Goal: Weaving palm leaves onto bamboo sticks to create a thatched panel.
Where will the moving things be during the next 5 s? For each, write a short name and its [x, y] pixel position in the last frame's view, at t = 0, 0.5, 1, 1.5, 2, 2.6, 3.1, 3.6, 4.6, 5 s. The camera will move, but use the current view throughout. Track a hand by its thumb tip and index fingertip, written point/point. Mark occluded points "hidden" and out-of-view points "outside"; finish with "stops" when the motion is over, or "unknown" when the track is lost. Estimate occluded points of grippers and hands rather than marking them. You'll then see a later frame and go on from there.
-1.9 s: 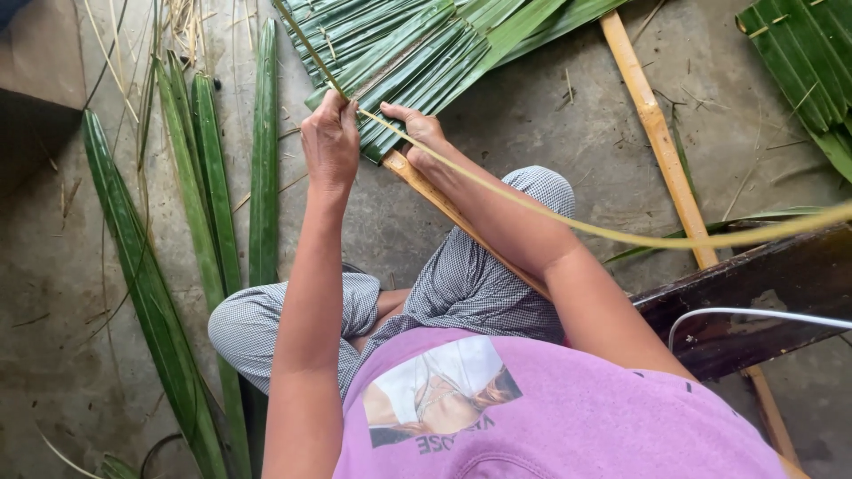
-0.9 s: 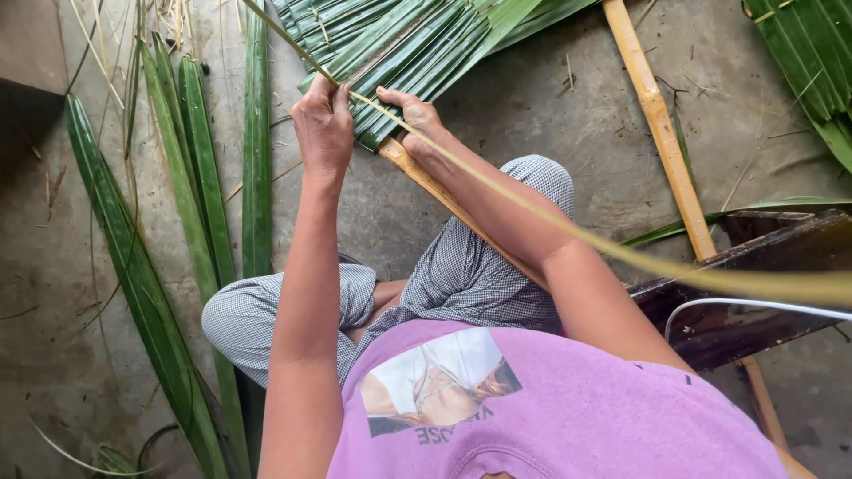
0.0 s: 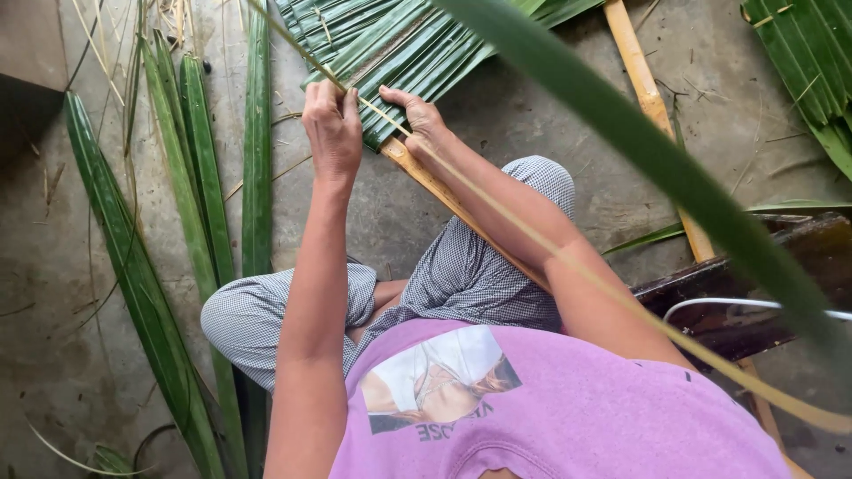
woven palm leaf panel: [406, 56] [413, 49] [405, 42] [406, 41] [407, 38] [399, 31] [401, 35] [398, 41] [398, 41] [393, 45]
thin stitching strip: [546, 243] [560, 244] [362, 86] [554, 181] [541, 116] [501, 83] [484, 80] [504, 85] [532, 102] [544, 98]
left hand: [350, 91]/[345, 103] [331, 123]/[332, 119] [359, 114]/[365, 118] [385, 153]/[382, 155] [407, 152]/[403, 153] [408, 206]/[401, 179] [358, 162]/[363, 151] [368, 141]/[379, 152] [366, 140]/[373, 143] [366, 137]/[379, 143]
right hand: [384, 94]/[384, 94] [378, 88]/[390, 95] [369, 86]/[382, 87] [371, 88]/[383, 94] [374, 79]/[384, 86] [367, 74]/[376, 79] [368, 80]/[378, 85] [370, 77]/[377, 80] [368, 80]/[382, 84] [365, 87]/[378, 93]

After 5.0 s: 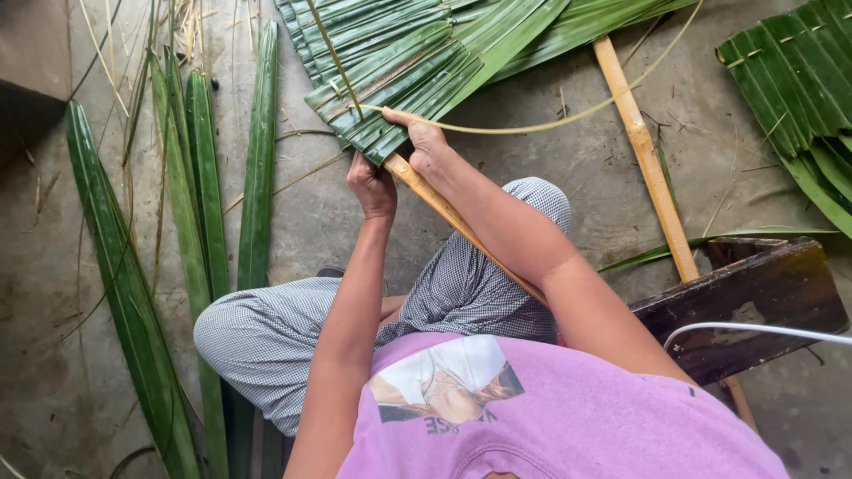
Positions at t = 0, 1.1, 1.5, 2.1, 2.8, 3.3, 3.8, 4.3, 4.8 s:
woven palm leaf panel: [406, 73] [412, 67] [414, 68] [420, 68] [425, 76] [434, 80] [427, 81] stops
long bamboo stick: [490, 254] [444, 208] [430, 196] [597, 324] [595, 329] [597, 333] [597, 328] stops
thin stitching strip: [546, 126] [490, 151] [383, 110] [380, 110] [309, 89] [270, 77] [309, 108] [305, 102] [315, 111]
left hand: [378, 155]/[390, 161] [384, 117]/[379, 120] [361, 105]/[358, 96] [365, 79]/[368, 74] unknown
right hand: [376, 110]/[388, 115] [379, 100]/[391, 111] [388, 107]/[390, 106] [389, 110]/[390, 110] [388, 113]/[406, 120] [399, 120]/[402, 123] [388, 117]/[391, 115] stops

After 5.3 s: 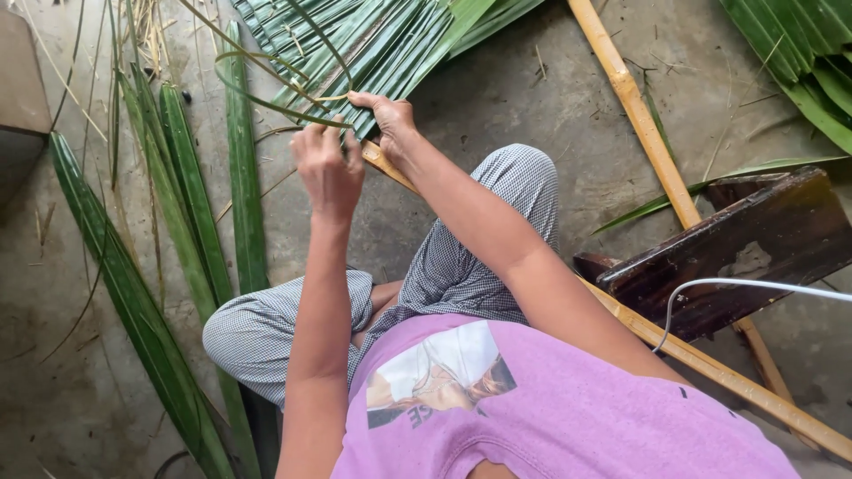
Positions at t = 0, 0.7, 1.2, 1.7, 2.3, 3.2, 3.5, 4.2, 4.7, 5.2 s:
thin stitching strip: [273, 106] [257, 72] [287, 66] [337, 85] [337, 94] [419, 161] [427, 188] [405, 180] [458, 164] [458, 135]
left hand: [343, 130]/[340, 120] [364, 124]/[342, 95] [368, 117]/[362, 129] [395, 136]/[386, 108] [432, 159]/[425, 122] [396, 144]/[411, 122] [471, 185]/[484, 164] [441, 168]/[456, 156] [459, 176]/[471, 172] [461, 180]/[452, 149]
right hand: [345, 91]/[365, 100] [344, 91]/[369, 101] [345, 94]/[369, 104] [359, 97]/[361, 99] [373, 126]/[363, 107] [361, 112]/[370, 127] [349, 92]/[368, 102] [347, 96]/[367, 101] [353, 96]/[373, 98] [358, 91]/[357, 100]

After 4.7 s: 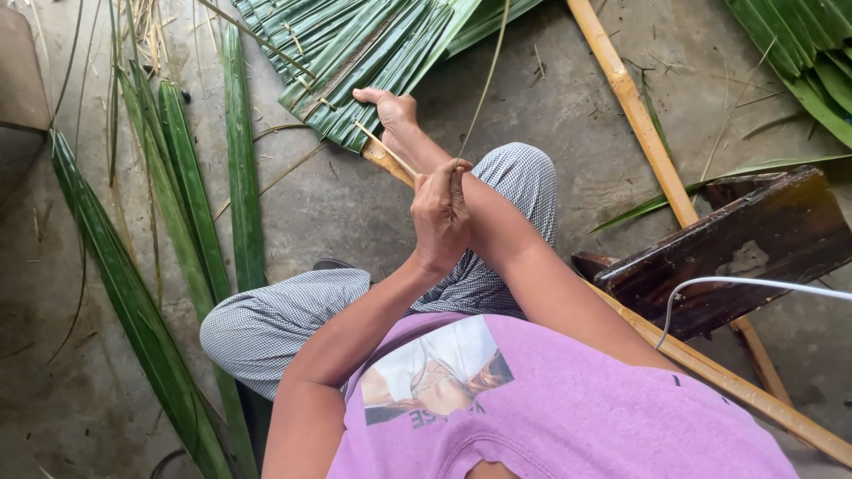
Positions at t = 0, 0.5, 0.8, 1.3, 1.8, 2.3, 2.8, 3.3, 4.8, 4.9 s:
woven palm leaf panel: [383, 57] [382, 57] [379, 55] [377, 46] [378, 49] [385, 68] [361, 46] [327, 34] [342, 54] [342, 54]
long bamboo stick: [602, 297] [606, 299] [611, 299] [611, 291] [611, 292] [508, 229] [631, 284] [602, 253] [587, 252] [587, 252]
thin stitching strip: [463, 149] [470, 116] [369, 49] stops
left hand: [460, 171]/[473, 167] [462, 175]/[454, 143] [421, 192]/[382, 157] [338, 94]/[340, 101] [313, 101]/[326, 104] [392, 195]/[401, 198] [411, 134]/[428, 154] [369, 93]/[390, 103] [182, 257]/[183, 254] [175, 264]/[176, 259]
right hand: [354, 94]/[374, 97] [360, 88]/[359, 97] [365, 81]/[366, 86] [384, 70]/[389, 72] [385, 63]/[386, 71] [428, 148]/[430, 136] [453, 169]/[438, 138] [413, 123]/[400, 97] [385, 198]/[380, 186] [385, 199]/[380, 188]

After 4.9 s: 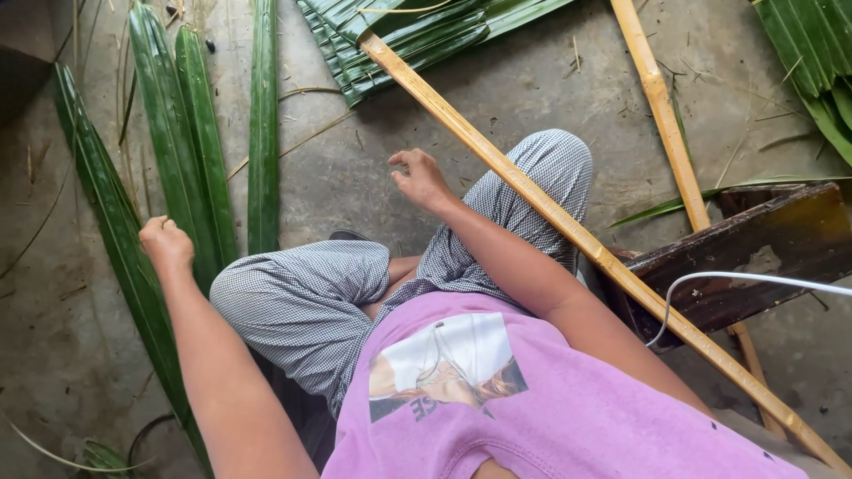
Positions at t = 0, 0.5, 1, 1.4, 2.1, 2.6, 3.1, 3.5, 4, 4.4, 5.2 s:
long green palm leaf: [189, 206] [216, 208] [262, 209] stops
pair of dark green palm leaves: [218, 193] [218, 193] [218, 193] [208, 196] [217, 196] [214, 196] [209, 196] [129, 172] [44, 156] [81, 202] [154, 221]
left hand: [167, 219]/[168, 215] [192, 236]/[196, 220] [228, 220]/[199, 221] [238, 219]/[221, 212] [219, 218]/[218, 201] [208, 213]/[189, 188] [223, 205]/[207, 187] [154, 178]/[129, 134] [54, 88]/[20, 26] [99, 147]/[80, 92] [183, 258]/[183, 222]

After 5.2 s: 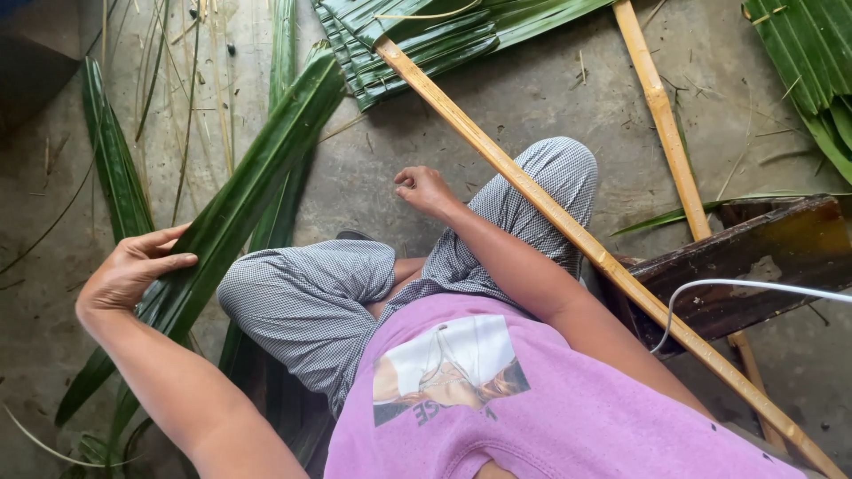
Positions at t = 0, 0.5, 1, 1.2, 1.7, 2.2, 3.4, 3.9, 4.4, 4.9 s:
pair of dark green palm leaves: [220, 233] [261, 215] [299, 176] [313, 164] [327, 158] [323, 168] [329, 149] [328, 151] [328, 129] [353, 106]
left hand: [188, 260]/[190, 225] [223, 238]/[236, 199] [277, 191]/[290, 150] [299, 184]/[307, 139] [330, 187]/[326, 129] [341, 177]/[331, 142] [336, 153]/[328, 109] [338, 152]/[331, 110] [347, 122]/[334, 77] [389, 80]/[374, 38]
right hand: [401, 192]/[398, 183] [399, 196]/[396, 188] [384, 174]/[377, 155] [393, 143]/[388, 133] [398, 127]/[403, 118] [394, 143]/[402, 115] [415, 113]/[414, 125] [413, 110]/[413, 119] [425, 77]/[420, 85] [462, 27]/[461, 39]

